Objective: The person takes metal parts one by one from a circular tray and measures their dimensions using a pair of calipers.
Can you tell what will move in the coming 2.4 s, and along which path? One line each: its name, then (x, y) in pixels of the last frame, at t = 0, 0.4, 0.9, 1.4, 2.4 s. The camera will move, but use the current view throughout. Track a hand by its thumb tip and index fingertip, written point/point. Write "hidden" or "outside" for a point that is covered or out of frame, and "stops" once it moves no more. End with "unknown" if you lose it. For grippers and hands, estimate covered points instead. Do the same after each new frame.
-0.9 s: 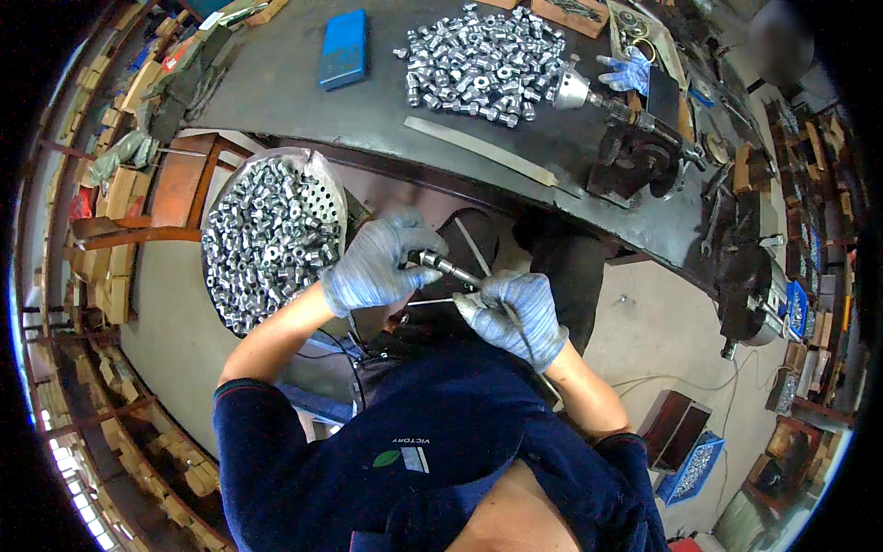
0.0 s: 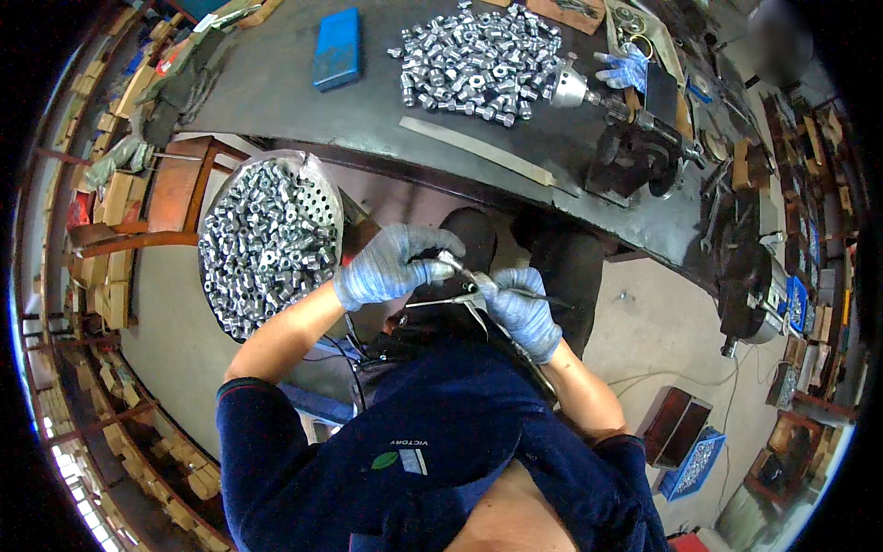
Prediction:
small shiny metal fitting: (441, 259) (413, 234) (433, 250) (471, 61) hidden
cylindrical metal plug gauge: (470, 279) (509, 343) (444, 276) (505, 286) (503, 288)
thin metal hand file: (519, 291) (495, 298) (483, 297) (525, 286) (520, 290)
left hand: (452, 270)/(459, 254) (419, 238)/(417, 230) (444, 248)/(449, 232) (487, 73)/(478, 54) (287, 184)/(285, 178)
right hand: (470, 284)/(487, 301) (488, 331)/(521, 341) (445, 300)/(467, 308) (506, 303)/(523, 318) (498, 310)/(522, 318)

